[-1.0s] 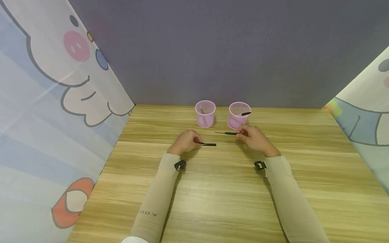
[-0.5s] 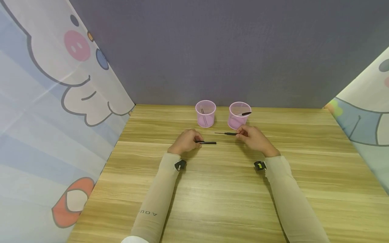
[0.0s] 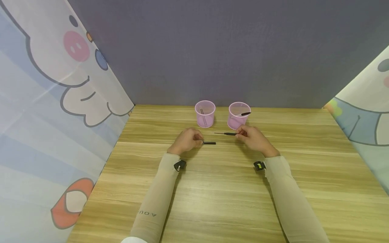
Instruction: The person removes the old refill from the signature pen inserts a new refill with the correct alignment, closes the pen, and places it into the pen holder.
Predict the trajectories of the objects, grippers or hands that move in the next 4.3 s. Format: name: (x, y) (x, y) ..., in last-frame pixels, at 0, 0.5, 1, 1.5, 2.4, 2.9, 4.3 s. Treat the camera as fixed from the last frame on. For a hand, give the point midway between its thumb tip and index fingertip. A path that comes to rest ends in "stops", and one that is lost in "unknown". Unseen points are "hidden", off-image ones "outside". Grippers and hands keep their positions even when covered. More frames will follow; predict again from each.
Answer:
thin pen refill: (221, 134) (219, 134) (218, 135) (217, 136) (217, 137) (216, 136) (212, 134)
left hand: (202, 142) (206, 135) (210, 137) (212, 138) (210, 138) (208, 137) (200, 135)

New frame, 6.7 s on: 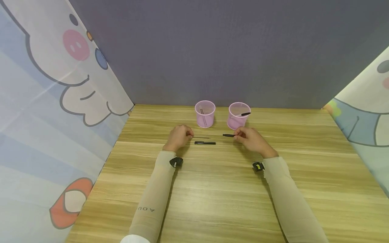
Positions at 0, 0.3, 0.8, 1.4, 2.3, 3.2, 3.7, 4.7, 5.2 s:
thin pen refill: (203, 117) (203, 117) (203, 117) (203, 117) (203, 117) (204, 117) (204, 116) (204, 126) (205, 133)
left hand: (191, 137) (191, 137) (193, 135) (197, 117) (202, 106) (200, 107) (200, 107) (194, 125) (193, 135)

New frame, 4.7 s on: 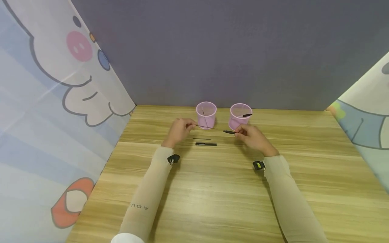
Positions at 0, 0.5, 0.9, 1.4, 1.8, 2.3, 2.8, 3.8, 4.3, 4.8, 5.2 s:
thin pen refill: (205, 127) (206, 134) (205, 137) (205, 135) (205, 134) (207, 133) (208, 133) (209, 135) stops
left hand: (195, 126) (194, 136) (193, 138) (193, 137) (193, 136) (195, 136) (196, 136) (198, 137) stops

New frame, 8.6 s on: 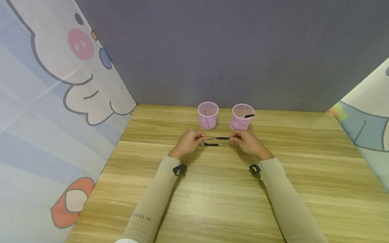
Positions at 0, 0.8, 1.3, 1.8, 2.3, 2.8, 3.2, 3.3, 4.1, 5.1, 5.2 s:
pen front section with black grip: (224, 138) (224, 139) (225, 138) (227, 137) (228, 136) (228, 136) (229, 136) (229, 136) (230, 135) (233, 134) (233, 134)
thin pen refill: (213, 138) (213, 137) (215, 138) (217, 137) (217, 136) (218, 136) (218, 135) (218, 135) (220, 135) (223, 134) (223, 134)
left hand: (206, 140) (207, 140) (206, 139) (201, 142) (201, 145) (199, 146) (199, 146) (199, 147) (199, 147) (197, 145) (197, 145)
right hand: (231, 140) (231, 141) (233, 140) (235, 139) (236, 138) (237, 138) (237, 138) (237, 138) (238, 138) (241, 136) (242, 136)

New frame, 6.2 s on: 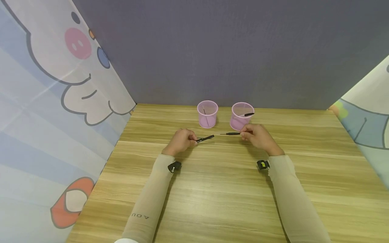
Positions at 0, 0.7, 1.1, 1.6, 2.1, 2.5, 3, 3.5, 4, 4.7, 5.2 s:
pen front section with black grip: (234, 134) (233, 135) (233, 135) (233, 135) (232, 136) (232, 135) (231, 136) (230, 136) (229, 137) stops
right hand: (243, 135) (242, 136) (242, 137) (241, 137) (241, 137) (240, 137) (239, 138) (238, 138) (237, 139) stops

